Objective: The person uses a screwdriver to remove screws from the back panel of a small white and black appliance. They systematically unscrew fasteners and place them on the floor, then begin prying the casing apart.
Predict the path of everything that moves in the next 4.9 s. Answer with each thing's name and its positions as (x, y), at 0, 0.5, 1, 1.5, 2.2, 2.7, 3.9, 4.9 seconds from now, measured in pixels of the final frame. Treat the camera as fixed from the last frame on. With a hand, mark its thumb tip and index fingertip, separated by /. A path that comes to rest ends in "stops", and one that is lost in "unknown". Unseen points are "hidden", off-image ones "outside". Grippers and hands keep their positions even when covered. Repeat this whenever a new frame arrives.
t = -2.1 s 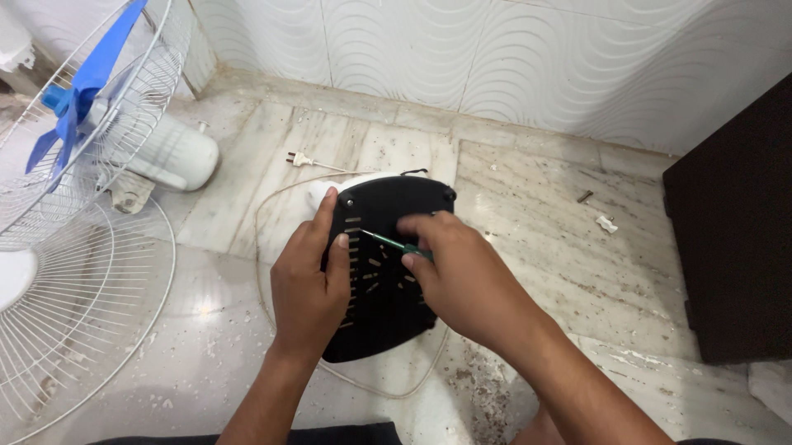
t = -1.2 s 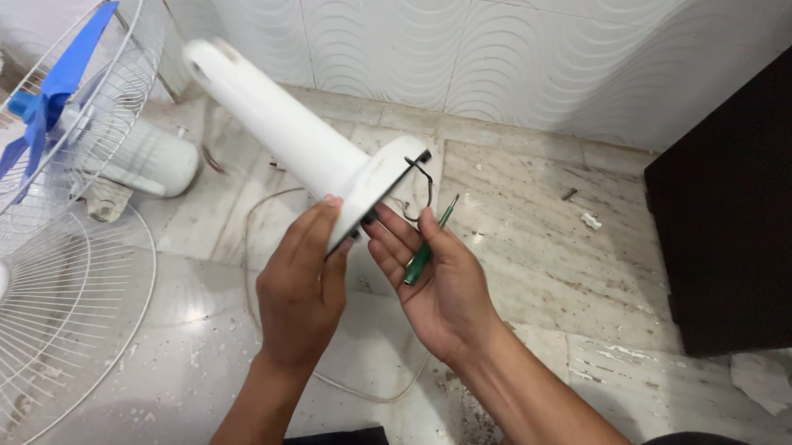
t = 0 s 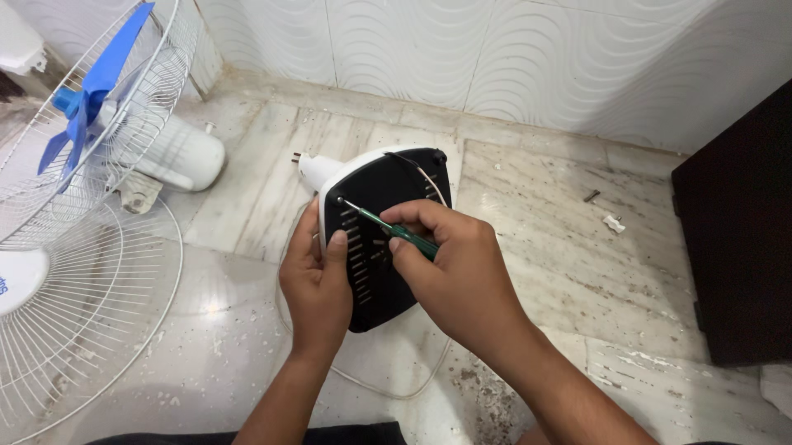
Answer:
small silver screw: (339, 199) (345, 202) (358, 207) (353, 205) stops
left hand: (340, 233)/(320, 196) (345, 236)/(328, 199) (354, 239)/(338, 203) (349, 239)/(335, 204) stops
right hand: (394, 241)/(384, 220) (391, 239)/(384, 222) (414, 227)/(397, 218) (405, 222)/(408, 214) (393, 231)/(401, 213) (407, 219)/(396, 212) (396, 223)/(394, 204) (398, 229)/(398, 201)

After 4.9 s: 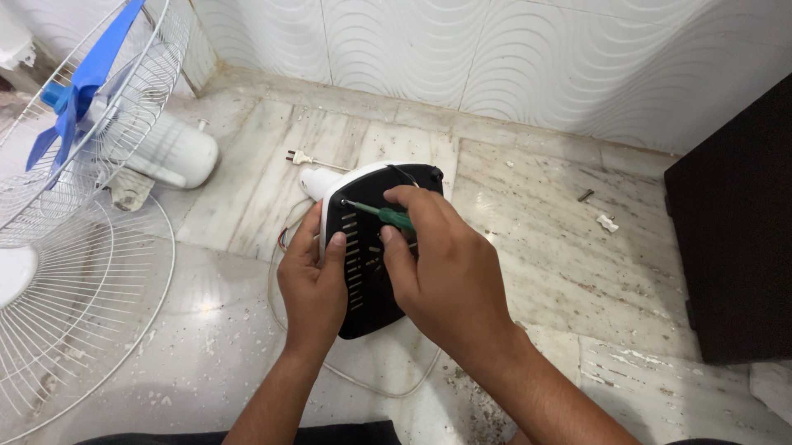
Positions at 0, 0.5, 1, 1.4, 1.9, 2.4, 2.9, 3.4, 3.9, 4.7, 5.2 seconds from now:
right hand: (392, 227)/(392, 199) (392, 223)/(391, 199) (393, 224)/(390, 197) (391, 224)/(389, 204) (390, 224)/(388, 204) (383, 233)/(386, 208) (386, 228)/(395, 196) (393, 229)/(398, 190) (388, 227)/(395, 192) (385, 231)/(396, 190) (385, 232)/(401, 179)

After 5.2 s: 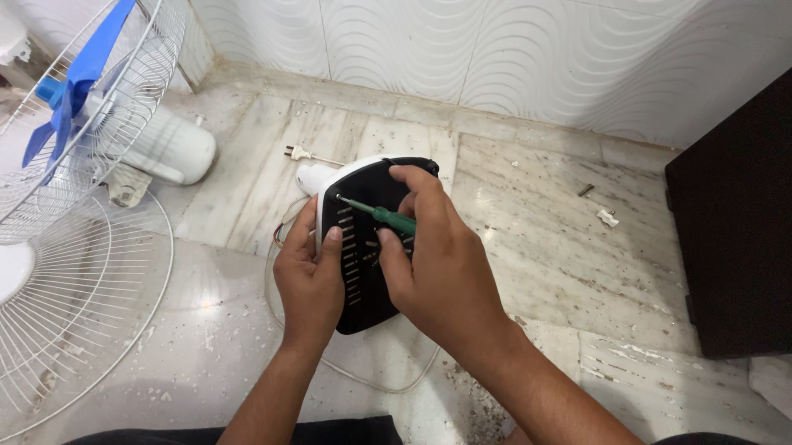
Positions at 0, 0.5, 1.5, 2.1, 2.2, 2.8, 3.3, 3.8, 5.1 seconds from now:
green screwdriver: (382, 215) (377, 218) (386, 215) (382, 214) (379, 214) (381, 215) (377, 224) (480, 417) hidden
round black rubber foot: (338, 197) (338, 197) (338, 197) (338, 197) (338, 197) (338, 197) (338, 197) (338, 197) (411, 317)
right hand: (383, 227)/(399, 173) (383, 226)/(393, 191) (399, 223)/(392, 200) (381, 217)/(384, 213) (386, 215)/(384, 213) (391, 219)/(393, 194) (376, 233)/(386, 195) (404, 262)/(416, 257) (415, 322)/(411, 317)

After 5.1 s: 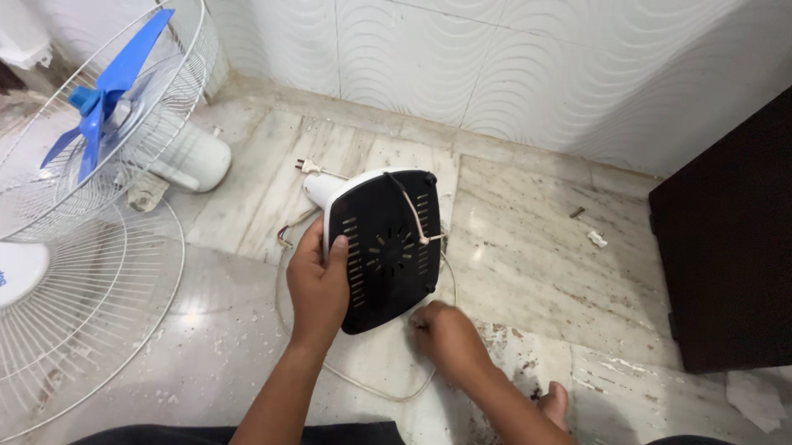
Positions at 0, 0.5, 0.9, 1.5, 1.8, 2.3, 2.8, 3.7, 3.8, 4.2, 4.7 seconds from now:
green screwdriver: hidden (477, 311) (474, 311) (479, 309) (479, 308) (462, 306) (465, 295) (474, 268) (467, 268) (467, 252) (463, 256)
round black rubber foot: (420, 324) (439, 293) (434, 290) (443, 281) (443, 279) hidden hidden (374, 237) (383, 238) (408, 244) (406, 245)
left hand: (344, 237)/(337, 210) (343, 238)/(336, 213) (342, 238)/(334, 211) (351, 244)/(321, 206) (357, 247)/(322, 203) (427, 288)/(425, 268) (353, 239)/(344, 226) (379, 244)/(372, 224) (387, 248)/(381, 226) (408, 256)/(404, 236) (406, 255)/(405, 234)
right hand: (418, 331)/(414, 326) (452, 296)/(437, 287) (443, 292)/(433, 286) (449, 273)/(445, 284) (450, 269)/(445, 281) (424, 272)/(422, 284) (441, 343)/(445, 337) (425, 239)/(426, 240) (417, 248)/(419, 241) (413, 248)/(413, 245) (413, 251)/(412, 247)

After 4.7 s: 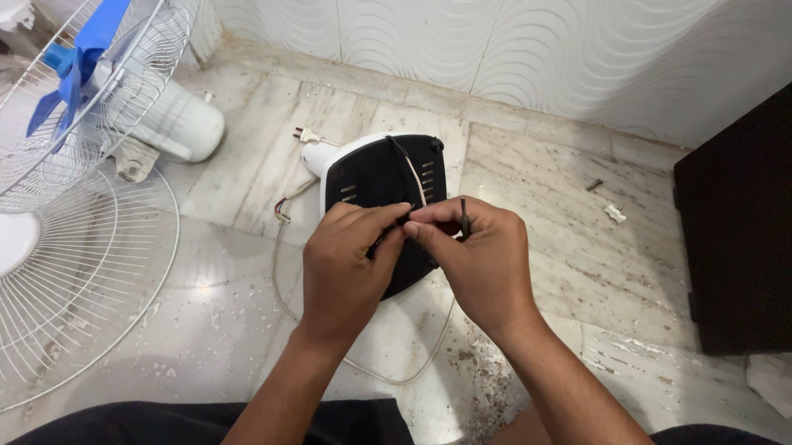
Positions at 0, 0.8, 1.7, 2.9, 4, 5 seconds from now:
green screwdriver: (465, 227) (467, 242) (490, 222) (603, 263) (601, 288) (646, 306)
round black rubber foot: (405, 216) hidden (437, 229) (616, 220) (624, 238) (636, 267)
left hand: (405, 228)/(404, 204) (409, 228)/(407, 210) (433, 232)/(428, 210) (573, 225)/(574, 218) (589, 246)/(599, 240) (606, 280)/(621, 265)
right hand: (413, 224)/(412, 220) (420, 222)/(418, 213) (441, 221)/(433, 223) (582, 232)/(578, 228) (591, 256)/(592, 251) (620, 273)/(619, 277)

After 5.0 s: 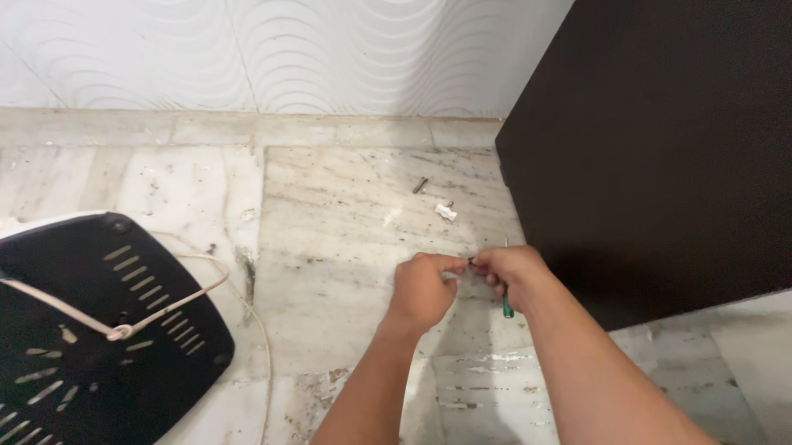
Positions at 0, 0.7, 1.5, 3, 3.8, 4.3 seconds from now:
white and black fan base: (97, 328) (97, 328) (97, 328) (99, 347) (96, 348) (81, 359)
green screwdriver: (507, 287) (459, 184) (403, 190) (209, 329) (211, 263) (197, 251)
round black rubber foot: (471, 261) (424, 270) stops
small white plastic piece: (445, 213) (387, 185) (291, 140) (308, 170) stops
dark metal bolt: (420, 185) (381, 135) (291, 124) (310, 157) stops
left hand: (455, 279)/(465, 259) (397, 170)/(397, 167) (317, 179)/(287, 105) (28, 429)/outside outside outside
right hand: (477, 259)/(477, 264) (430, 185)/(431, 186) (365, 155)/(358, 151) (193, 332)/(163, 280) (223, 283)/(209, 247) (181, 262)/(187, 238)

